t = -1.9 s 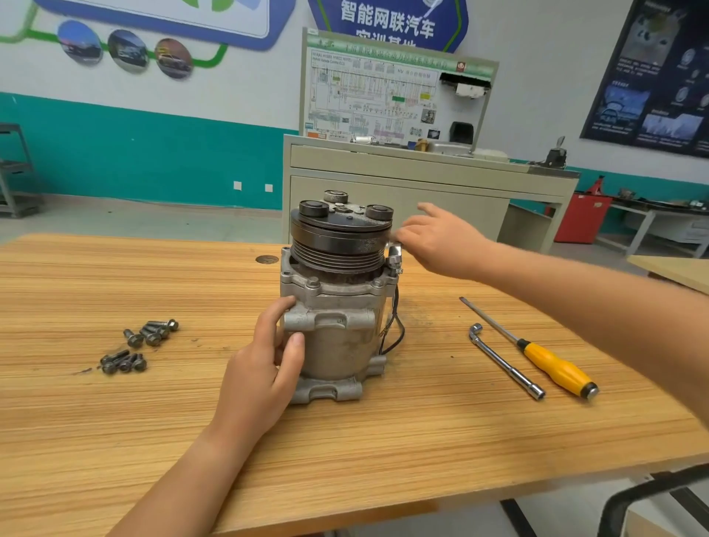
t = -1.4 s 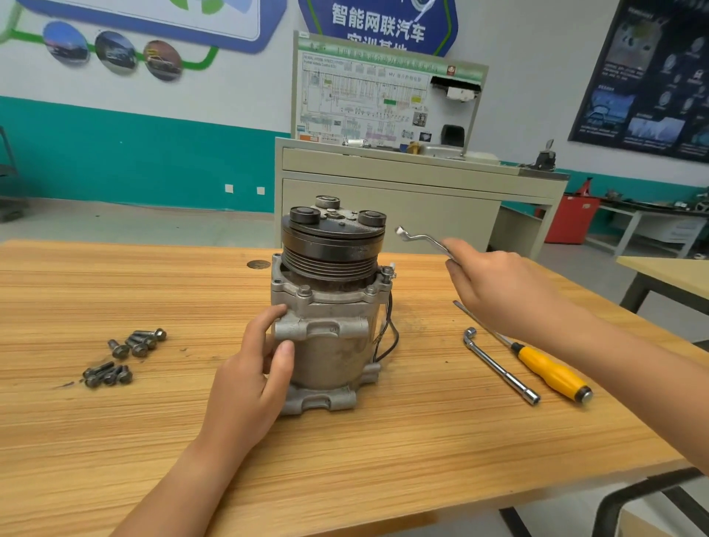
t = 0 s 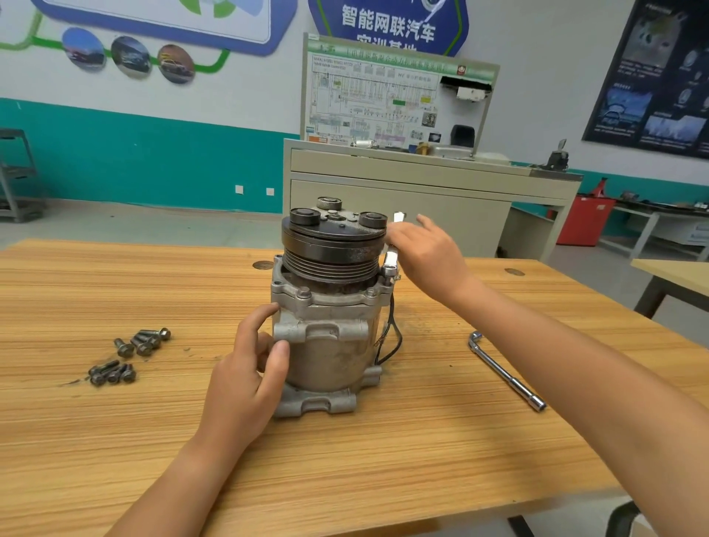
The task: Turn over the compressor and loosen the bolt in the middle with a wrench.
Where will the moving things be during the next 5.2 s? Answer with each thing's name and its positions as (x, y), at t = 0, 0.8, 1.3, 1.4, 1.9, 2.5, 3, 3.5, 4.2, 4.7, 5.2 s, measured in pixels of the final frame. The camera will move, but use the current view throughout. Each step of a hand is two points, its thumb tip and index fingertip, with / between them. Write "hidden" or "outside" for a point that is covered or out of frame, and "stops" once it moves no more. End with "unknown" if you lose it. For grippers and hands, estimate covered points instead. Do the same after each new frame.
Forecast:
silver double-ended ring wrench: (394, 241) (416, 270) (427, 267) (428, 265) (424, 223) (419, 272) (417, 266) (396, 245) (426, 273) (420, 265) (415, 268)
right hand: (402, 240)/(391, 239) (453, 280)/(420, 255) (458, 262)/(414, 236) (456, 263)/(421, 244) (416, 223)/(408, 193) (452, 288)/(430, 275) (455, 274)/(433, 262) (410, 242)/(388, 235) (456, 281)/(426, 265) (439, 268)/(413, 241) (458, 272)/(403, 235)

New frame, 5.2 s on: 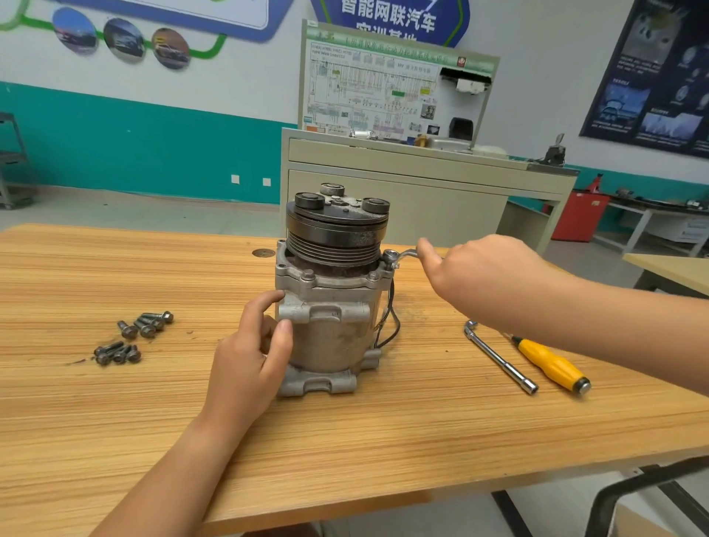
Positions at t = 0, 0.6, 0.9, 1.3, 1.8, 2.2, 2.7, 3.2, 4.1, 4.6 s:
silver double-ended ring wrench: (415, 254) (399, 241) (443, 281) (431, 302) (419, 309) (418, 309) (419, 307) (443, 295) (448, 261) (417, 232)
left hand: (285, 323)/(287, 294) (283, 327)/(289, 296) (282, 315)/(276, 284) (316, 238)/(302, 225) (389, 255)/(401, 256) (395, 261)/(390, 259) (397, 260)/(385, 250) (412, 252)/(400, 241) (365, 181)/(337, 188) (369, 174)/(336, 185)
right hand: (458, 258)/(404, 221) (414, 243)/(404, 233) (436, 269)/(430, 268) (412, 318)/(408, 327) (408, 325)/(405, 343) (407, 325)/(405, 341) (407, 323)/(407, 343) (426, 313)/(416, 308) (465, 268)/(431, 230) (433, 236)/(419, 217)

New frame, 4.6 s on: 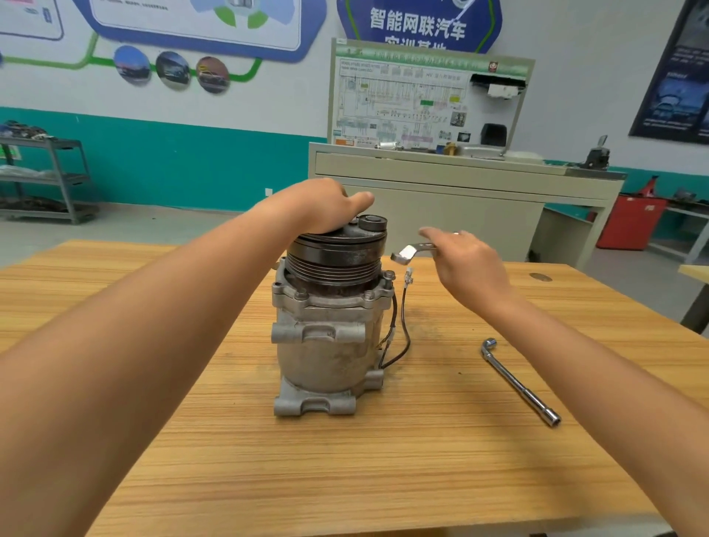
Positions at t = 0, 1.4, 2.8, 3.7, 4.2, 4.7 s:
silver double-ended ring wrench: (424, 247) (403, 247) (407, 267) (445, 329) (423, 361) (422, 366)
dark steel bolt: (389, 276) (389, 276) (389, 276) (389, 276) (420, 232) (90, 374)
left hand: (372, 189)/(342, 201) (368, 186)/(341, 202) (360, 199)/(341, 203) (440, 229)/(443, 228) (421, 222)/(430, 217) (79, 385)/(89, 368)
right hand: (441, 252)/(427, 232) (421, 251)/(407, 241) (437, 272)/(411, 251) (448, 303)/(443, 298) (427, 336)/(424, 341) (423, 339)/(417, 345)

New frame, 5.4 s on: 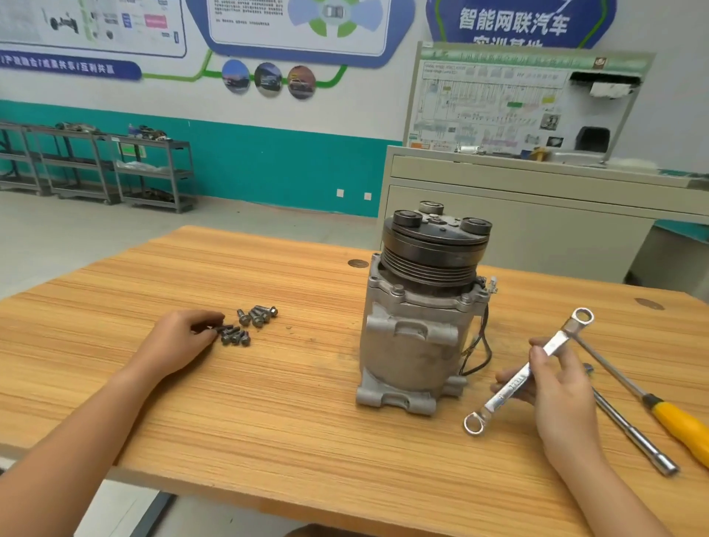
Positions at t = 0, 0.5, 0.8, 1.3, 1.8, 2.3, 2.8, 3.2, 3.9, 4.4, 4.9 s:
silver double-ended ring wrench: (527, 371) (557, 373) (559, 360) (558, 333) (554, 310) (561, 302) (507, 274) (557, 304) (523, 294) (530, 296) (503, 271)
left hand: (213, 330)/(222, 317) (422, 333)/(387, 252) (415, 334)/(388, 261) (424, 338)/(388, 267) (451, 336)/(398, 281) (445, 325)/(372, 270) (440, 327)/(375, 273) stops
right hand: (536, 346)/(527, 344) (541, 357)/(541, 347) (528, 371)/(514, 357) (550, 334)/(523, 303) (623, 331)/(550, 261) (597, 306)/(532, 263) (520, 275)/(504, 263) (551, 292)/(527, 317) (520, 291)/(519, 305) (527, 303)/(516, 272) (527, 276)/(503, 267)

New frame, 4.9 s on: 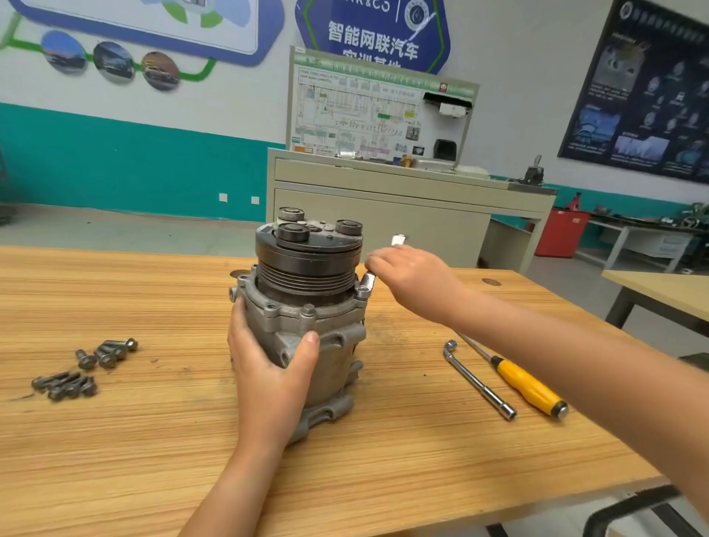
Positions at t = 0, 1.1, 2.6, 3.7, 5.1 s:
silver double-ended ring wrench: (374, 269) (389, 288) (392, 275) (394, 287) (391, 286)
right hand: (394, 272)/(374, 265) (416, 286)/(385, 269) (422, 278)/(389, 264) (405, 289)/(383, 273) (421, 284)/(387, 269)

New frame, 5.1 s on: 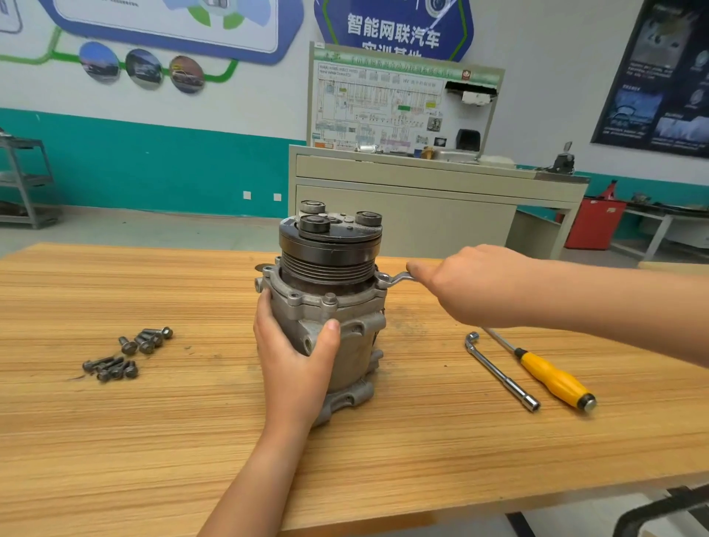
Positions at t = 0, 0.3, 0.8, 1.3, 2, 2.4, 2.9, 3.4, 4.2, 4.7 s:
silver double-ended ring wrench: (411, 276) (403, 277) (406, 269) (419, 256) (409, 279) (405, 266) (444, 234) (404, 277) (420, 239) (417, 279)
right hand: (442, 273)/(407, 259) (432, 284)/(420, 283) (433, 260)/(420, 260) (406, 268)/(399, 243) (423, 286)/(404, 261) (435, 259)/(407, 250) (429, 243)/(420, 209) (438, 292)/(406, 256) (431, 247)/(424, 236) (450, 286)/(431, 278)

